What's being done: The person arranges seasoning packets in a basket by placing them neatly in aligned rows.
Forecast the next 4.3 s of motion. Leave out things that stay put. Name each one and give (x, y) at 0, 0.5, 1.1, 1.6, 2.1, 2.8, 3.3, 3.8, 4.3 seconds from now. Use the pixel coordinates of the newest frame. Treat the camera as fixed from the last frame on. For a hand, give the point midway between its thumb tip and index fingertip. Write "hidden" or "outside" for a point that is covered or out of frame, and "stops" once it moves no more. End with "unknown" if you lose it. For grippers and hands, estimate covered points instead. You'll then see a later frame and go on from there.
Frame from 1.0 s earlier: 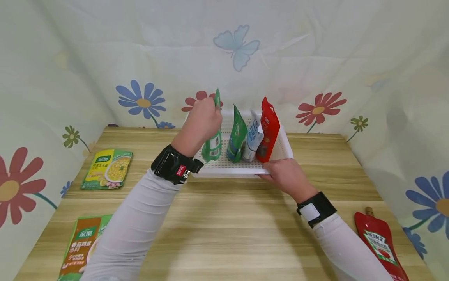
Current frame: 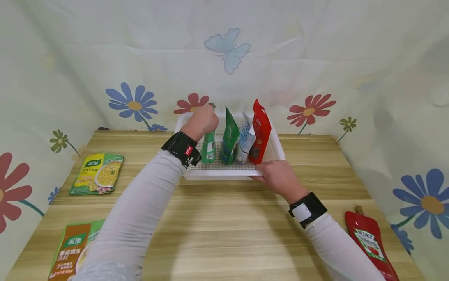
left hand: (216, 120) (217, 121) (218, 126) (218, 130) (217, 130) (219, 131) (216, 134) (216, 151) (210, 175)

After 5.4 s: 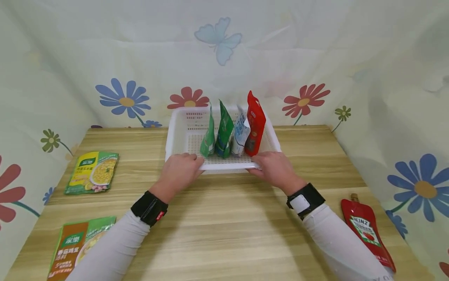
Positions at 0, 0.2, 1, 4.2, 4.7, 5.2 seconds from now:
red Heinz ketchup pouch: (366, 233) (366, 233) (366, 233) (366, 233) (354, 229) (352, 229)
right hand: (253, 168) (256, 163) (325, 179) unknown

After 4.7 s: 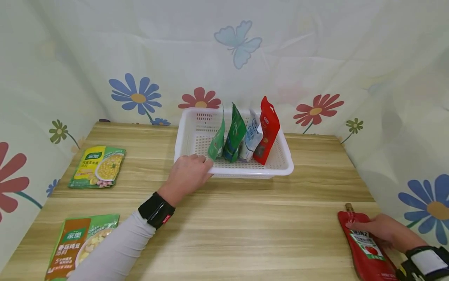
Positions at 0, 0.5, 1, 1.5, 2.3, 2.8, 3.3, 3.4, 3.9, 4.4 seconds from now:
red Heinz ketchup pouch: (367, 245) (365, 245) (368, 246) (363, 241) (341, 217) (321, 204) (307, 195) (303, 193) (289, 184) (271, 178)
right hand: (355, 227) (352, 224) (354, 221) (352, 211) (337, 188) (320, 177) (307, 169) (305, 168) (294, 159) (277, 153)

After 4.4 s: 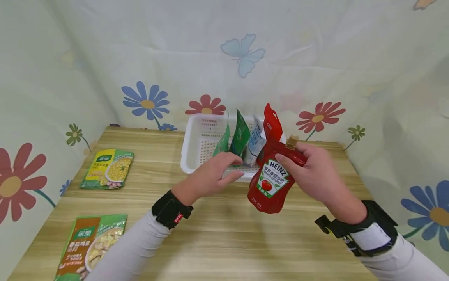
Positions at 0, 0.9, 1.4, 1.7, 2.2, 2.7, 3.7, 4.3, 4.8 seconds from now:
red Heinz ketchup pouch: (273, 177) (256, 180) (255, 183) (250, 179) (249, 175) (245, 174) (246, 162) (239, 159) (229, 168)
left hand: (245, 169) (258, 158) (259, 156) (256, 152) (254, 146) (251, 147) (260, 154) (244, 153) (233, 149)
right hand: (279, 155) (260, 157) (260, 162) (262, 164) (243, 189) (235, 183) unknown

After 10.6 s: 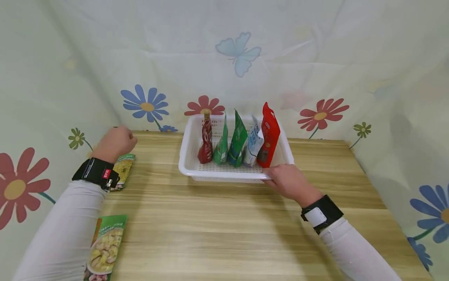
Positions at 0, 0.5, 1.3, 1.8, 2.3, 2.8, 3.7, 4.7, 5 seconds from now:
yellow and green corn soup packet: (121, 171) (121, 171) (121, 171) (116, 169) (114, 169) (114, 171) (127, 152) (144, 146) (162, 155)
left hand: (136, 142) (119, 150) (119, 159) (119, 161) (116, 160) (117, 161) (130, 145) (154, 139) (175, 149)

